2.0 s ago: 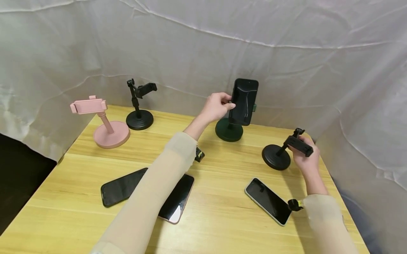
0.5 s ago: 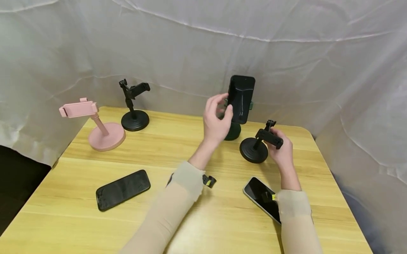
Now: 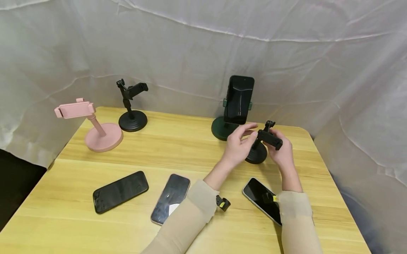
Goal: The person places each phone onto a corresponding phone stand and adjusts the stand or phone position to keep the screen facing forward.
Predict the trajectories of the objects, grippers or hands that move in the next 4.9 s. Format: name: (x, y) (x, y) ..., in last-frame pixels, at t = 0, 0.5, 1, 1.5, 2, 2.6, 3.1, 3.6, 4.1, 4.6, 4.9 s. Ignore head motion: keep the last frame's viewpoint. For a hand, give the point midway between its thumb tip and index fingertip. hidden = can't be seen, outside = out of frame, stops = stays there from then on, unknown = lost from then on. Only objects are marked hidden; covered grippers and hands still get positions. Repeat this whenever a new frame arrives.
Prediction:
phone in white case: (263, 200) (263, 200) (263, 200) (263, 200) (263, 200) (265, 201) (263, 200) (263, 196) (265, 179) (271, 170) (279, 159)
right hand: (269, 136) (273, 133) (287, 135) (278, 142) (272, 157) (260, 193) (259, 195) (260, 192) (265, 177) (273, 167) (282, 155)

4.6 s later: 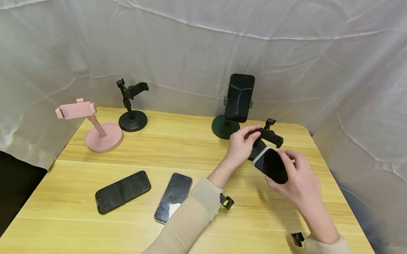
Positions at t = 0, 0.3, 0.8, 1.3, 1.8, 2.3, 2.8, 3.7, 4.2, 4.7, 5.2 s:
black phone stand: (262, 141) (261, 141) (260, 148) (258, 150) (258, 150) (257, 157) stops
phone in white case: (273, 167) (281, 155) (278, 132) (273, 124) (274, 125) (265, 128) (258, 129) (251, 136) (251, 136) (257, 129) (262, 125)
left hand: (262, 130) (262, 130) (261, 131) (260, 132) (256, 126) (245, 118) (246, 125) (241, 124) (240, 123) (247, 130) (249, 132)
right hand: (274, 164) (283, 152) (280, 131) (275, 122) (276, 123) (266, 125) (259, 126) (263, 124) (262, 127) (271, 123) (275, 120)

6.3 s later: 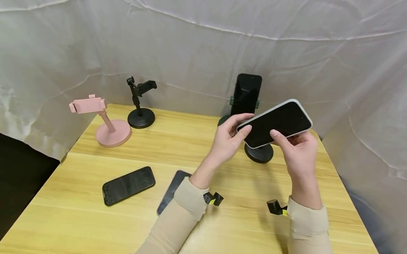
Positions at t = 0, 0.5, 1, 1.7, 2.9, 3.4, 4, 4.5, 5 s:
black phone stand: (259, 152) (259, 152) (269, 142) (266, 145) stops
phone in white case: (275, 123) (302, 117) (308, 116) (301, 120) (301, 120) (300, 121) (300, 121) (299, 122) (297, 124)
left hand: (253, 122) (255, 124) (266, 129) (266, 132) (267, 132) (266, 132) (264, 131) stops
right hand: (276, 129) (301, 122) (307, 121) (298, 124) (294, 124) (293, 125) (293, 124) (293, 125) (290, 128)

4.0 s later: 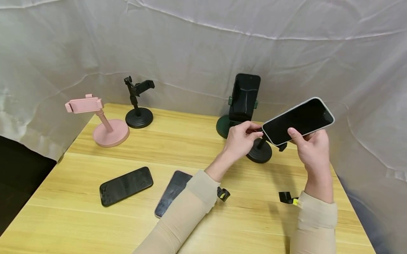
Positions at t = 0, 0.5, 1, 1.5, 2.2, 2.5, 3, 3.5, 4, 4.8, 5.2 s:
black phone stand: (262, 144) (262, 144) (262, 146) (262, 148) (261, 147) (261, 147) (260, 150) (260, 154) (259, 154) (258, 157) (258, 158)
phone in white case: (298, 121) (298, 122) (295, 124) (290, 125) (284, 121) (284, 121) (282, 123) (279, 127) (279, 127) (276, 131) (277, 132)

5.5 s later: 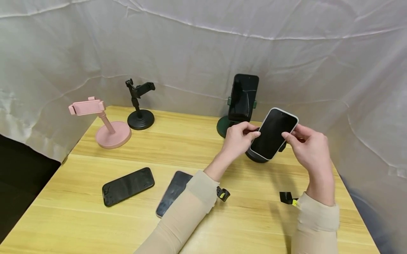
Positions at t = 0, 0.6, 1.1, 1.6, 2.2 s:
left hand: (260, 131) (259, 130) (250, 123) (199, 103) (136, 91)
right hand: (286, 129) (283, 135) (282, 142) stops

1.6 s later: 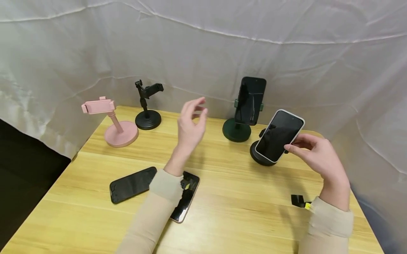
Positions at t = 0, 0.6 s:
left hand: (207, 104) (146, 92)

